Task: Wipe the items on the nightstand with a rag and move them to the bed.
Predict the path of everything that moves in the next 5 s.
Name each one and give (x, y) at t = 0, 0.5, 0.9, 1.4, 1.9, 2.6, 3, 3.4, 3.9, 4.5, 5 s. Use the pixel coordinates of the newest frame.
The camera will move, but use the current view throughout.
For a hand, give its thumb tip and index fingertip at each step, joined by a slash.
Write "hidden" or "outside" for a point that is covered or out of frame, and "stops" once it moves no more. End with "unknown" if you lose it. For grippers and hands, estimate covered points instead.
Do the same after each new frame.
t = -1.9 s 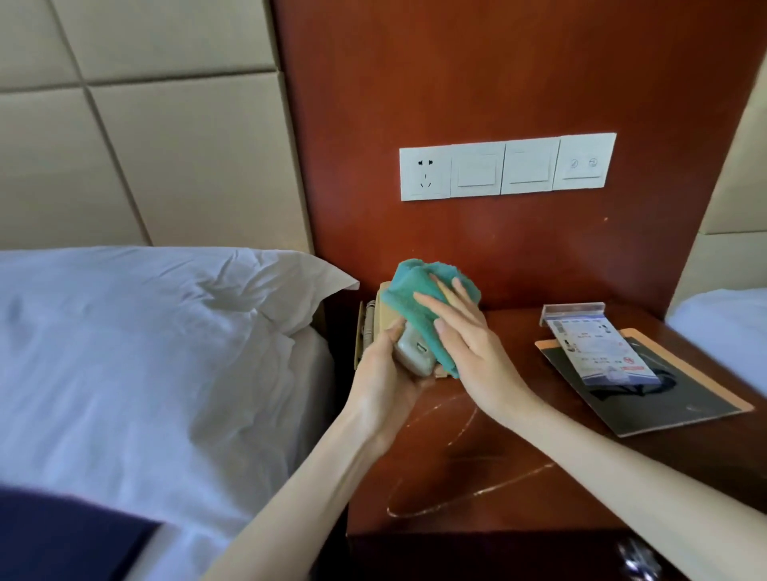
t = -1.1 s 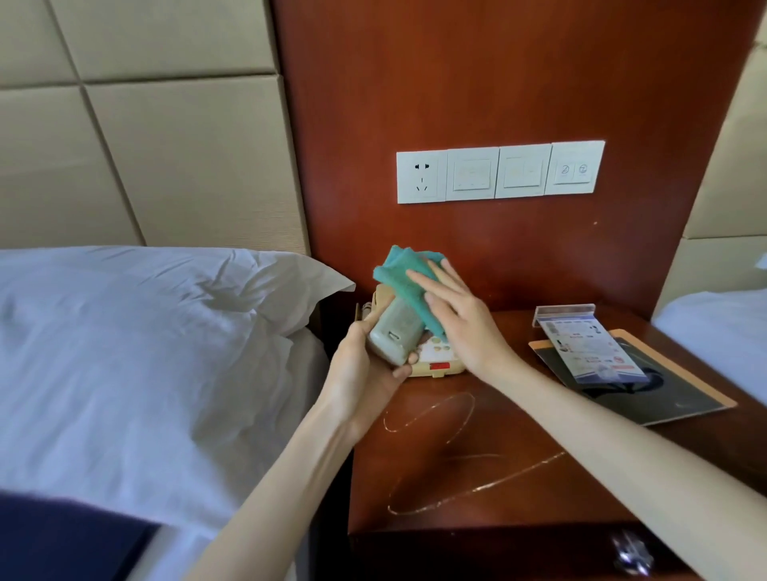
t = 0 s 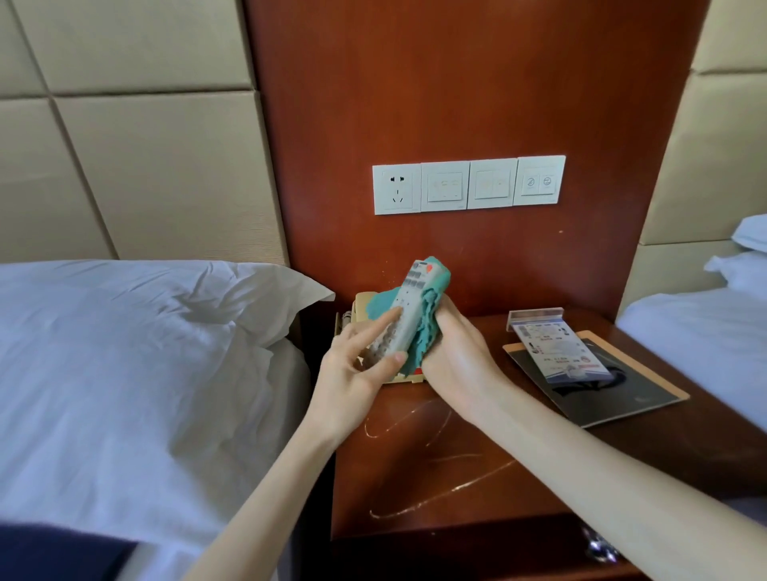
green cleaning rag: (425, 314) (431, 304) (441, 338) (396, 355) (409, 364) (414, 341) (347, 346) (268, 358) (252, 359) (311, 353) (473, 341)
grey remote control: (404, 314) (412, 326) (424, 352) (393, 383) (357, 328) (324, 328) (127, 405) outside outside outside outside
left hand: (404, 352)/(401, 308) (432, 366)/(416, 313) (421, 353)/(426, 333) (365, 331)/(375, 341) (321, 304)/(323, 304) (298, 302)/(289, 289) (88, 343)/(95, 340) outside outside (99, 375)/(112, 362) (377, 334)/(388, 328)
right hand: (430, 295)/(409, 284) (441, 292)/(421, 281) (434, 319)/(417, 315) (394, 345)/(378, 343) (402, 348)/(392, 326) (406, 326)/(407, 303) (339, 326)/(342, 311) (262, 343)/(257, 323) (254, 343)/(240, 325) (316, 333)/(302, 316) (512, 291)/(467, 309)

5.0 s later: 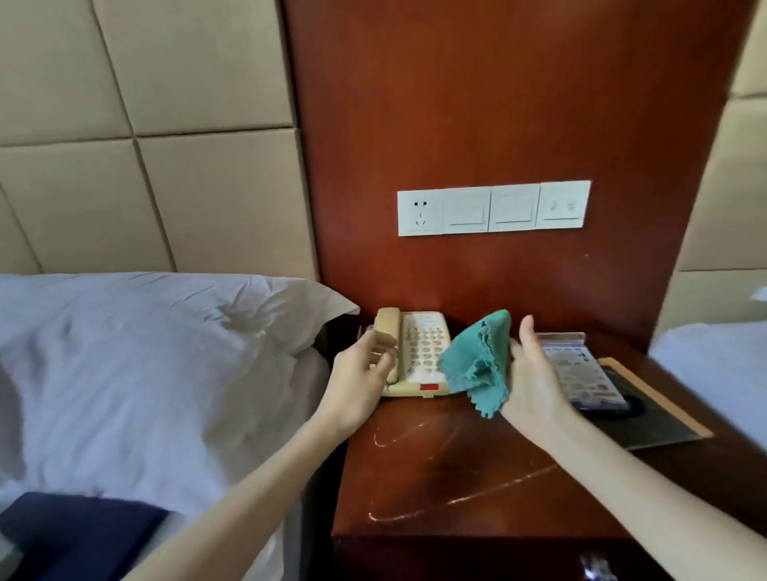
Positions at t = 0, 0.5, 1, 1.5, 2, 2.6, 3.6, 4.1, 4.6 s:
green cleaning rag: (479, 362) (609, 387) (677, 382) (681, 380) (549, 338) (463, 358) (440, 388) (437, 385) (507, 324)
acrylic sign holder with blue card: (578, 374) (578, 374) (582, 372) (586, 364) (551, 356) (446, 366) (393, 375) (387, 372) (431, 341)
left hand: (388, 350)/(399, 345) (516, 363)/(519, 357) (540, 339)/(536, 326) (545, 322)/(548, 326) (508, 302)/(507, 305) (403, 332)/(399, 335) (346, 347)/(345, 350) (352, 354)/(354, 363) (371, 337)/(402, 343)
right hand: (518, 317)/(476, 331) (620, 366)/(612, 363) (700, 361)/(677, 361) (698, 354)/(683, 358) (566, 360)/(550, 317) (480, 390)/(439, 348) (460, 414)/(430, 364) (451, 396)/(423, 360) (478, 307)/(485, 295)

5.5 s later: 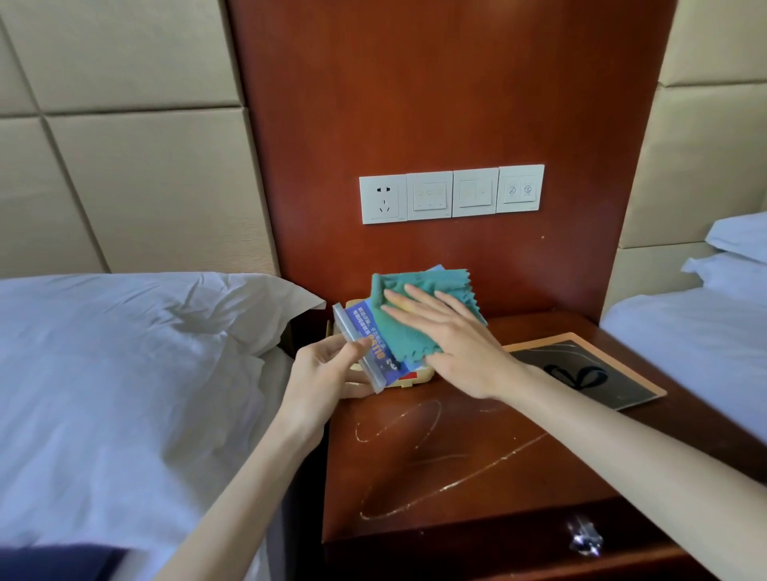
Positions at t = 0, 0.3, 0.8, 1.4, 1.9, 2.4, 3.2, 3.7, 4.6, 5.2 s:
green cleaning rag: (419, 311) (417, 315) (414, 343) (452, 303) (473, 310) (473, 336) (358, 341) (300, 353) (286, 375) (349, 354)
acrylic sign holder with blue card: (395, 333) (393, 337) (397, 324) (407, 339) (399, 320) (389, 323) (207, 365) (26, 517) outside outside
left hand: (369, 337)/(382, 343) (365, 337)/(377, 341) (353, 333)/(370, 351) (373, 344)/(385, 353) (359, 337)/(372, 345) (360, 343)/(374, 354) (110, 392)/(137, 410) outside outside (137, 368)/(161, 359)
right hand: (429, 345)/(382, 297) (413, 354)/(374, 301) (419, 387)/(377, 341) (457, 315)/(438, 275) (460, 299)/(448, 269) (469, 320)/(462, 300) (359, 322)/(352, 301) (298, 333)/(299, 317) (289, 355)/(281, 332) (351, 332)/(347, 313)

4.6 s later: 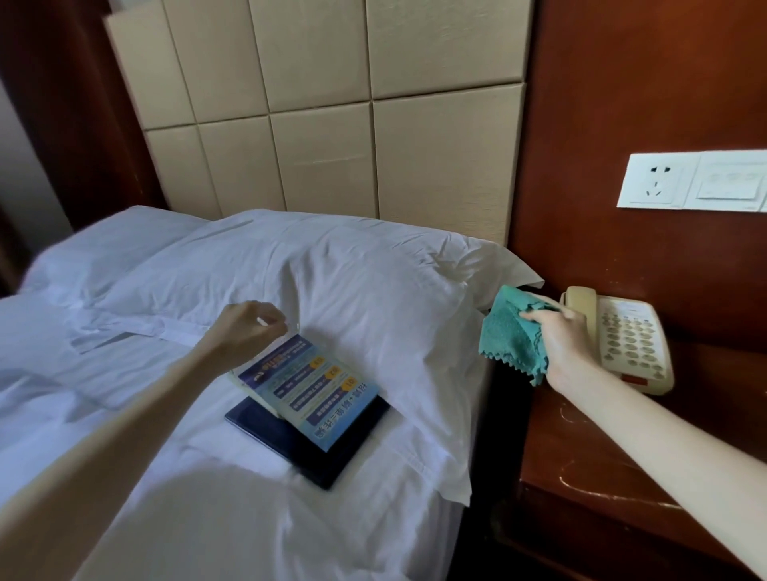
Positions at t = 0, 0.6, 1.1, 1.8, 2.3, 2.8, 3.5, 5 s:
green cleaning rag: (515, 333) (584, 334) (753, 376) outside outside outside outside (741, 345)
left hand: (281, 324)/(283, 327) (424, 290)/(439, 289) (577, 317)/(590, 316) outside outside outside outside (605, 329)/(614, 315)
right hand: (522, 317)/(521, 295) (592, 314)/(594, 294) outside outside outside outside outside (719, 370)/(725, 320)

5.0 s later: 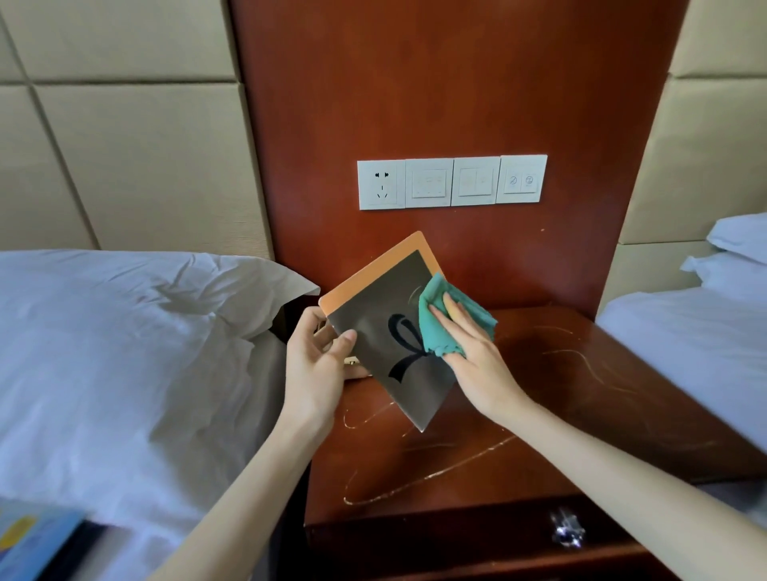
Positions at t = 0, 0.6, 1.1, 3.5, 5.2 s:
green cleaning rag: (448, 316) (427, 363) (456, 309) (491, 302) (377, 304)
dark grey and orange booklet: (392, 332) (392, 309) (396, 312) (409, 324) hidden
left hand: (348, 332)/(351, 317) (331, 335)/(328, 321) (335, 337)/(333, 319) (346, 357)/(356, 307) unknown
right hand: (441, 341)/(435, 298) (434, 402)/(403, 358) (462, 330)/(452, 294) (463, 324)/(471, 302) (365, 339)/(339, 289)

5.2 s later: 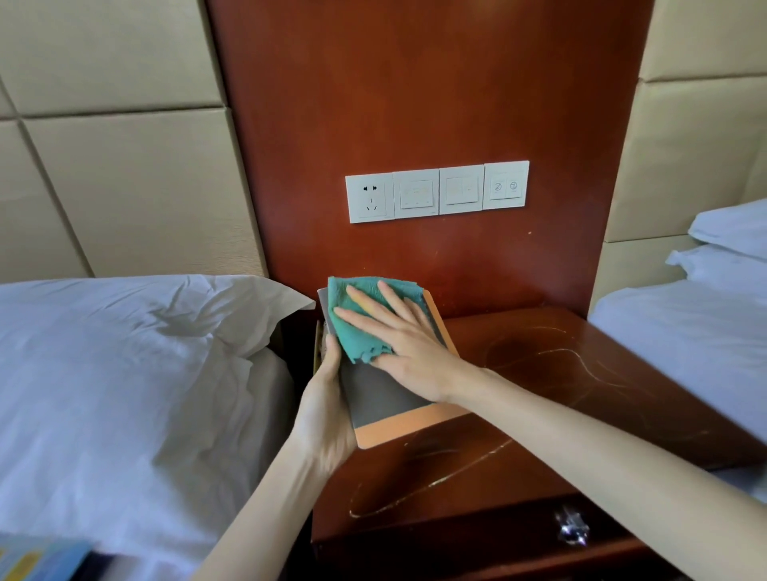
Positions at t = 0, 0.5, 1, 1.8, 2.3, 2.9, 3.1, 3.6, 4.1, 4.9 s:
green cleaning rag: (372, 316) (377, 333) (382, 351) (437, 287) (422, 280) (362, 350) (360, 371) (441, 366) (390, 355) (227, 369)
dark grey and orange booklet: hidden hidden (337, 328) (408, 364) (402, 362) (333, 344) (311, 336) (324, 307) (238, 329) outside

